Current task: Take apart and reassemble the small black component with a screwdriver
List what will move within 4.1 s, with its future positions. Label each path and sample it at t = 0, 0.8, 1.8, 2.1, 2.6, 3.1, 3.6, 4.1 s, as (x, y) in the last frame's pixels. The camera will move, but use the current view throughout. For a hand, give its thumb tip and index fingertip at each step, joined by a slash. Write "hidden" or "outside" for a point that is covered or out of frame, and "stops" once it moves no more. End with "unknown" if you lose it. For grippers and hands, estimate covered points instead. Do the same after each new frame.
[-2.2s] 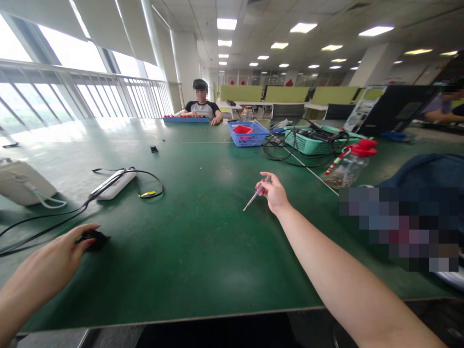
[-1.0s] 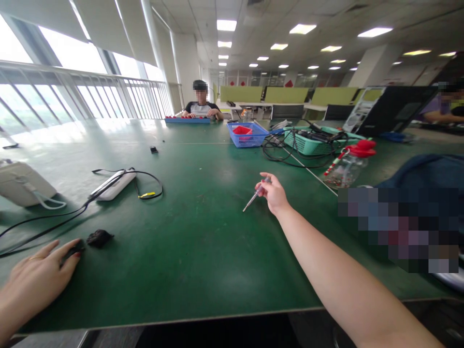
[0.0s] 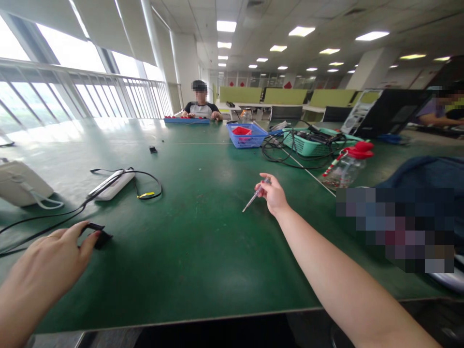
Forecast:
slim clear-handled screwdriver: (256, 194) (256, 195) (247, 191) (247, 192) (241, 194) (239, 195) (237, 203) (240, 201)
small black component housing: (101, 239) hidden (224, 202) stops
right hand: (260, 181)/(261, 175) (260, 182)/(260, 176) (242, 192)/(240, 178) (241, 190)/(242, 185) (236, 194)/(241, 190) (232, 198)/(235, 194) (229, 204)/(234, 204) (232, 202)/(234, 204)

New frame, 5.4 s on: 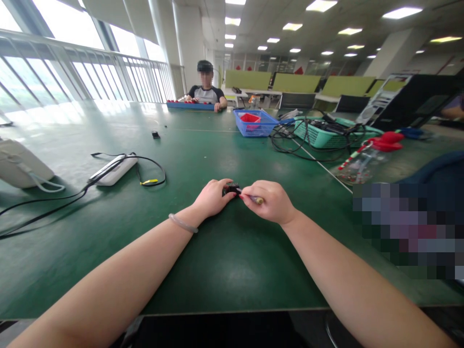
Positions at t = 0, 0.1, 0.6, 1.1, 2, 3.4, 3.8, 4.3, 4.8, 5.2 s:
slim clear-handled screwdriver: (252, 197) (253, 197) (251, 198) (259, 185) (260, 183) (259, 180) (261, 179) (261, 178) (260, 178) (258, 181)
small black component housing: (231, 189) (232, 190) (232, 192) (232, 192) (233, 194) (234, 195) (234, 195) (234, 195) (234, 199) (235, 200)
left hand: (235, 194)/(234, 182) (235, 193)/(234, 184) (235, 195)/(235, 184) (236, 197)/(236, 186) (235, 200)/(235, 188) (235, 201)/(237, 190) (235, 201)/(236, 189) (235, 201)/(237, 190) (237, 204)/(239, 194) (240, 206)/(241, 194)
right hand: (243, 196)/(243, 198) (244, 196)/(243, 197) (243, 197)/(243, 198) (256, 182)/(254, 186) (261, 174)/(259, 180) (264, 172)/(273, 170) (266, 173)/(273, 168) (265, 172)/(272, 166) (271, 167)/(270, 156) (262, 171)/(263, 165)

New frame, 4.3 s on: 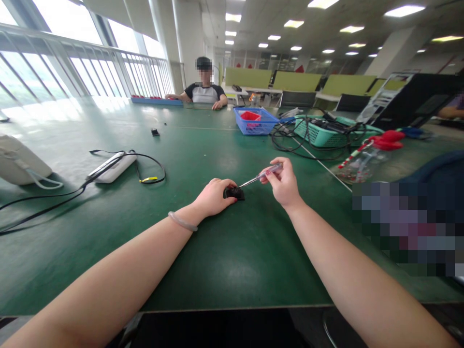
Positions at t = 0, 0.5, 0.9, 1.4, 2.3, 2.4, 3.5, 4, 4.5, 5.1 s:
slim clear-handled screwdriver: (261, 176) (260, 177) (258, 179) (257, 182) (248, 185) (246, 186) (252, 181) (248, 183) (250, 182) (275, 184)
left hand: (235, 199)/(237, 188) (237, 202)/(239, 192) (240, 204)/(241, 192) (240, 202)/(240, 192) (234, 200)/(239, 186) (234, 200)/(239, 185) (234, 201)/(239, 184) (234, 200)/(239, 187) (235, 200)/(240, 187) (222, 187)/(233, 177)
right hand: (265, 170)/(273, 164) (271, 165)/(270, 154) (262, 169)/(264, 163) (267, 173)/(269, 168) (247, 185)/(242, 175) (247, 185)/(240, 176) (258, 180)/(254, 166) (250, 179)/(248, 169) (252, 180)/(246, 170) (286, 166)/(287, 159)

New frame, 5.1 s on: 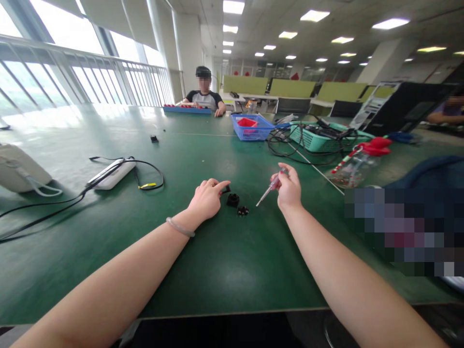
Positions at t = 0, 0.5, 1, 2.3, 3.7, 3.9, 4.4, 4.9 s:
slim clear-handled screwdriver: (270, 189) (268, 191) (267, 190) (266, 194) stops
small black component housing: (233, 200) (236, 200) (241, 212) (115, 211) stops
flat black cover frame: (225, 189) hidden hidden (97, 225) stops
small black insert with metal contacts: (243, 212) (243, 212) (248, 213) (97, 197) (105, 206) (105, 209) hidden hidden
left hand: (219, 192)/(230, 183) (236, 199)/(240, 190) (249, 222)/(253, 206) (106, 193)/(110, 184) (104, 199)/(109, 197) (110, 196)/(104, 199) (111, 208)/(119, 200) (112, 207)/(120, 199)
right hand: (280, 171)/(281, 165) (272, 175)/(272, 170) (270, 175)/(269, 170) (271, 177)/(269, 172) stops

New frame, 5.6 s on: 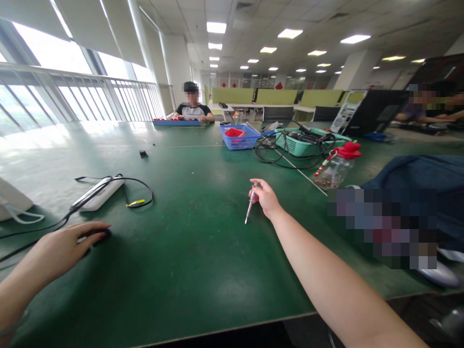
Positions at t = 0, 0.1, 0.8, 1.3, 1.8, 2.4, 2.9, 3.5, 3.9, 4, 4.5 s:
slim clear-handled screwdriver: (251, 204) (251, 204) (251, 204) (250, 204) (250, 203) (253, 198) (239, 196) (241, 194) stops
small black component housing: (102, 236) (102, 236) (98, 243) (101, 237) (126, 234) (221, 210) stops
right hand: (252, 186)/(250, 181) (252, 186)/(251, 181) (252, 186)/(250, 181) (250, 186)/(249, 182) (252, 185)/(251, 181) (256, 184)/(256, 182) (242, 193)/(243, 185) (244, 192)/(246, 182) (244, 191)/(246, 178) (244, 190)/(246, 177) (246, 186)/(249, 174)

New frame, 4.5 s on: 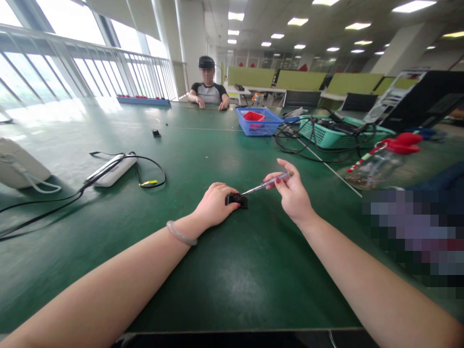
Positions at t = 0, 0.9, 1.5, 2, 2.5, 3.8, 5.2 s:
right hand: (274, 176)/(277, 162) (272, 176)/(275, 170) (271, 178)/(271, 176) (277, 176)/(280, 170) stops

